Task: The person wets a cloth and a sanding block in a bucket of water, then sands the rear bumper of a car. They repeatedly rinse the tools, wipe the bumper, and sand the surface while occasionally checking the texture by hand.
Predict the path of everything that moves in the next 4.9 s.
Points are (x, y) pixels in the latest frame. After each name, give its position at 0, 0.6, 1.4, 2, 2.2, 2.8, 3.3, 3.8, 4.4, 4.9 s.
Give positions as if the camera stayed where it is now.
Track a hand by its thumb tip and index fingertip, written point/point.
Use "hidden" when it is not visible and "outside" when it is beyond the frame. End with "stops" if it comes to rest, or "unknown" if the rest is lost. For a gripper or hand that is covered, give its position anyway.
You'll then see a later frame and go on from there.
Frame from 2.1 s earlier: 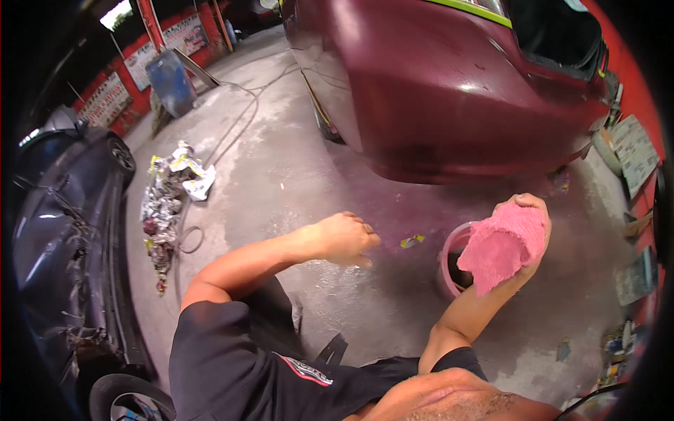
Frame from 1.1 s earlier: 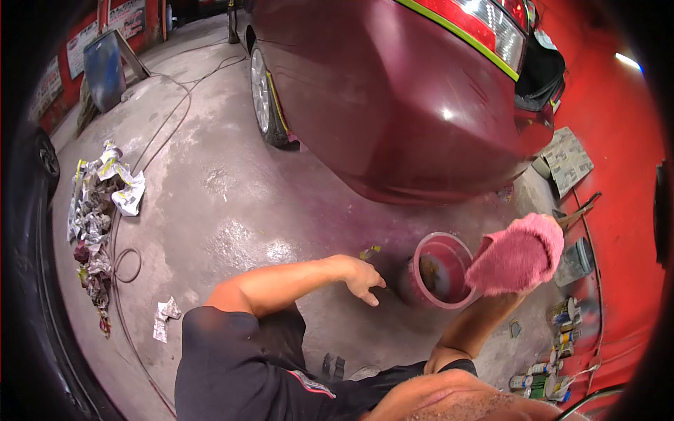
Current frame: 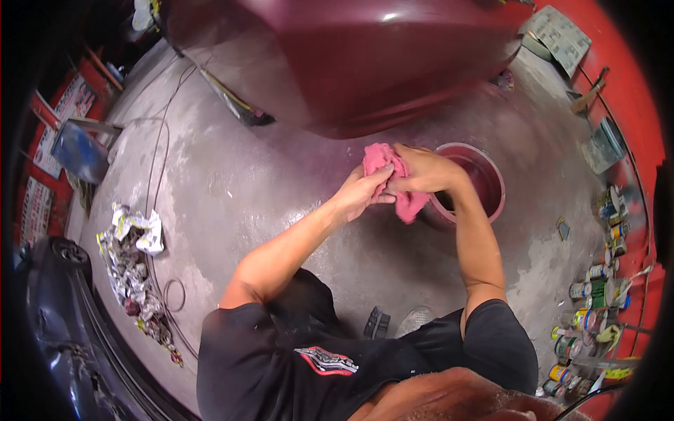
pink cloth: (392, 177) (378, 202) (329, 232) stops
pink plastic bucket: (471, 183) (452, 185) (378, 222) (378, 223) (378, 223) (378, 223) (378, 223) (378, 223) (376, 219) (372, 214)
left hand: (389, 157)/(398, 161) (373, 217)/(372, 201) (334, 222)/(335, 208) (339, 227)/(345, 211) (341, 223)/(346, 206) (338, 155)/(322, 156) (301, 13)/(244, 3) (357, 154)/(297, 109) (367, 279)/(362, 264) (368, 282)/(369, 262)
right hand: (397, 176)/(396, 155) (410, 204)/(419, 196) (352, 257)/(362, 253) (375, 78)/(374, 27) (331, 123)/(298, 83) (384, 165)/(393, 167) (402, 150)/(406, 143) (416, 144)/(421, 141) (400, 188)/(409, 176) (392, 196)/(406, 178)

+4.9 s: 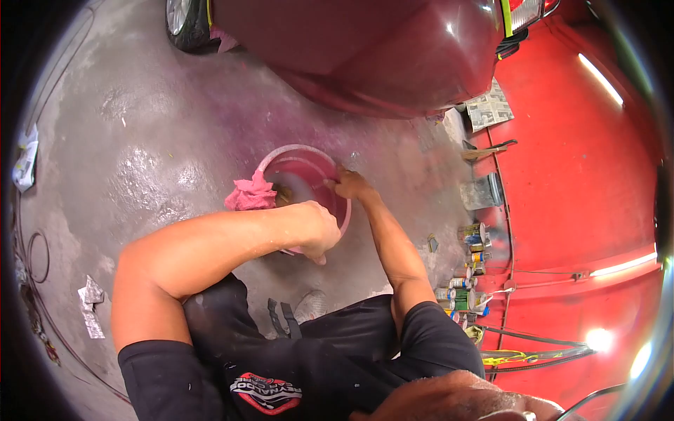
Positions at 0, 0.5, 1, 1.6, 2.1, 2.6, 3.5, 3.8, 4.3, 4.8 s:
gray and yellow sandpaper: hidden hidden hidden hidden (314, 177) (347, 161) (327, 154) (323, 150) (315, 145) (330, 153)
left hand: (319, 261)/(314, 240) (293, 235)/(291, 218) (295, 197)/(294, 179) (288, 202)/(285, 195) (321, 177)/(309, 166) (341, 154)/(337, 157) (319, 143)/(320, 130) (319, 143)/(321, 134) (309, 136)/(313, 131) (323, 141)/(328, 137)
right hand: (324, 178)/(337, 165) (292, 229)/(285, 207) (287, 213)/(283, 208) (268, 200)/(266, 197) (311, 156)/(308, 156) (360, 155)/(354, 146) (342, 169)/(333, 159) (307, 200)/(309, 193) (288, 213)/(287, 203) (290, 225)/(282, 218)

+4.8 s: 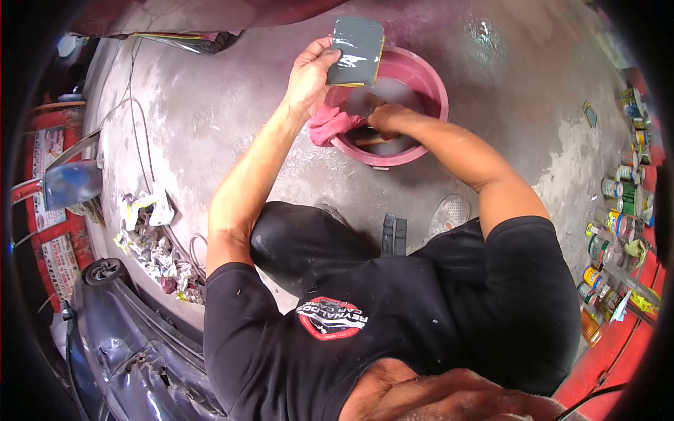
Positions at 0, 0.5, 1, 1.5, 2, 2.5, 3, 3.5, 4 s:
pink plastic bucket: (385, 107) (385, 107) (385, 107) (385, 107) (383, 104) (390, 107) (380, 110) (368, 119) (372, 118)
gray and yellow sandpaper: (355, 52) (347, 45) (345, 59) (354, 71) (383, 119) (368, 114) (336, 26) hidden hidden
dark sanding block: hidden (436, 24) (359, 35) (349, 63) (346, 51) (342, 35) (335, 14) hidden hidden
left hand: (334, 47)/(340, 38) (331, 40)/(335, 35) (316, 35)/(333, 29) (342, 54)/(343, 47) (351, 64)/(338, 49) (377, 49)/(372, 43) (363, 52)/(354, 45) (341, 74)/(335, 63) (343, 72)/(340, 70)
right hand: (391, 133)/(383, 128) (435, 20)/(419, 10) (368, 50)/(353, 19) (351, 97)/(353, 60) (390, 127)/(383, 113) (378, 129)/(372, 113) (339, 51)/(328, 21) unknown

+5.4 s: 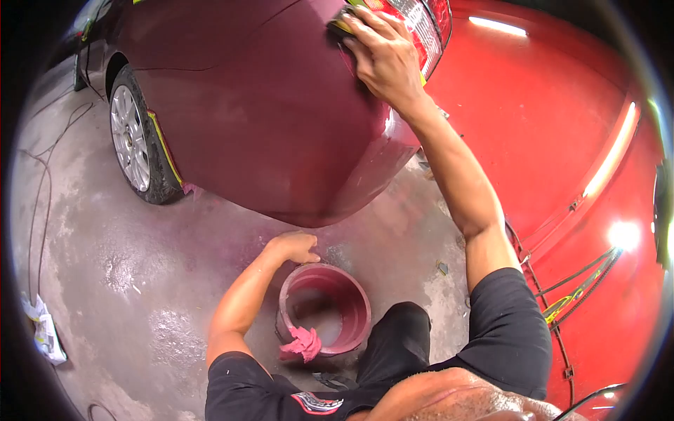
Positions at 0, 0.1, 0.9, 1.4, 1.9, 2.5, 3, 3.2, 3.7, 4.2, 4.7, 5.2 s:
gray and yellow sandpaper: (343, 23) (352, 37) (332, 14) (328, 24) outside outside (326, 24) outside (318, 2) (331, 24) (357, 36) (368, 59)
dark sanding block: (349, 17) (356, 31) (345, 6) hidden hidden hidden (334, 17) hidden hidden hidden (361, 28) (370, 52)
left hand: (317, 258)/(311, 243) (319, 261)/(315, 244) (350, 270)/(349, 253) (358, 270)/(356, 249) (350, 280)/(351, 258) (354, 281)/(356, 259) stops
right hand: (349, 40)/(346, 15) (358, 50)/(356, 25) (336, 30)/(329, 6) (332, 42)/(327, 18) (315, 9)/outside (323, 11)/outside (327, 39)/(328, 20) (316, 13)/outside (318, 12)/outside (335, 38)/(332, 15) (363, 50)/(363, 26) (369, 71)/(370, 47)

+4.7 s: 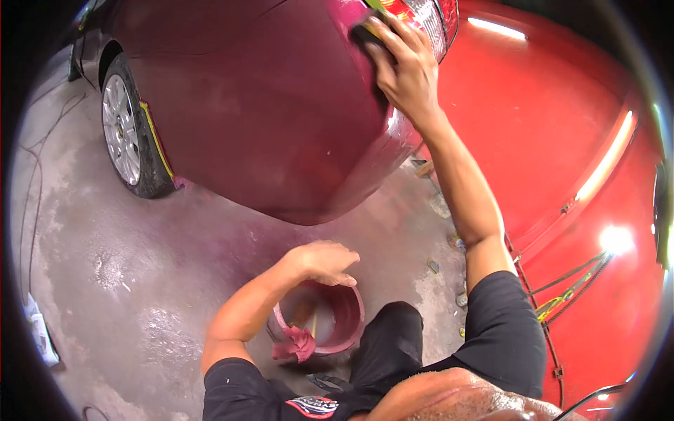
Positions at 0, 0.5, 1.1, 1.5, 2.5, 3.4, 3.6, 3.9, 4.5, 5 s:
gray and yellow sandpaper: (366, 29) (377, 54) (351, 43) (359, 55) (341, 43) (372, 103) (348, 50) (351, 67) (359, 112) (360, 63)
dark sanding block: (372, 22) (379, 47) hidden hidden hidden (370, 93) (349, 40) (353, 56) (363, 100) (363, 54)
right hand: (372, 44)/(374, 20) (377, 67)/(380, 42) (361, 62)/(354, 32) (372, 75)/(364, 48) (356, 61)/(347, 35) (377, 111)/(367, 91) (360, 70)/(344, 48) (366, 78)/(351, 56) (372, 117)/(363, 99) (381, 80)/(367, 58)

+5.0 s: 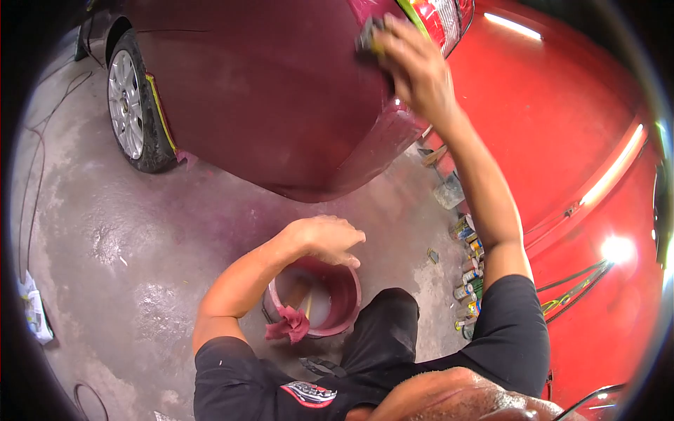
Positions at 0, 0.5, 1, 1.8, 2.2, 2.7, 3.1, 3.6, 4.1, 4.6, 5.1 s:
gray and yellow sandpaper: (371, 38) (367, 15) (385, 109) (363, 160) (353, 155) (378, 136) (365, 156) (399, 126) (373, 145) (389, 122) (382, 141)
dark sanding block: (374, 29) (382, 64) (389, 99) (367, 156) (357, 150) (381, 129) (367, 151) (400, 121) (374, 140) (391, 116) (384, 134)
left hand: (354, 263)/(354, 242) (359, 264)/(360, 241) (354, 260)/(358, 235) (309, 273)/(306, 240) (305, 262)/(296, 235) (304, 262)/(295, 234) unknown
right hand: (392, 56)/(378, 33) (379, 35)/(375, 10) (391, 118)/(390, 103) (349, 167)/(368, 158) (347, 162)/(361, 153) (362, 149)/(379, 137) (351, 162)/(367, 152) (369, 142)/(390, 129) (364, 152)/(373, 139) (368, 136)/(384, 122) (367, 148)/(383, 135)

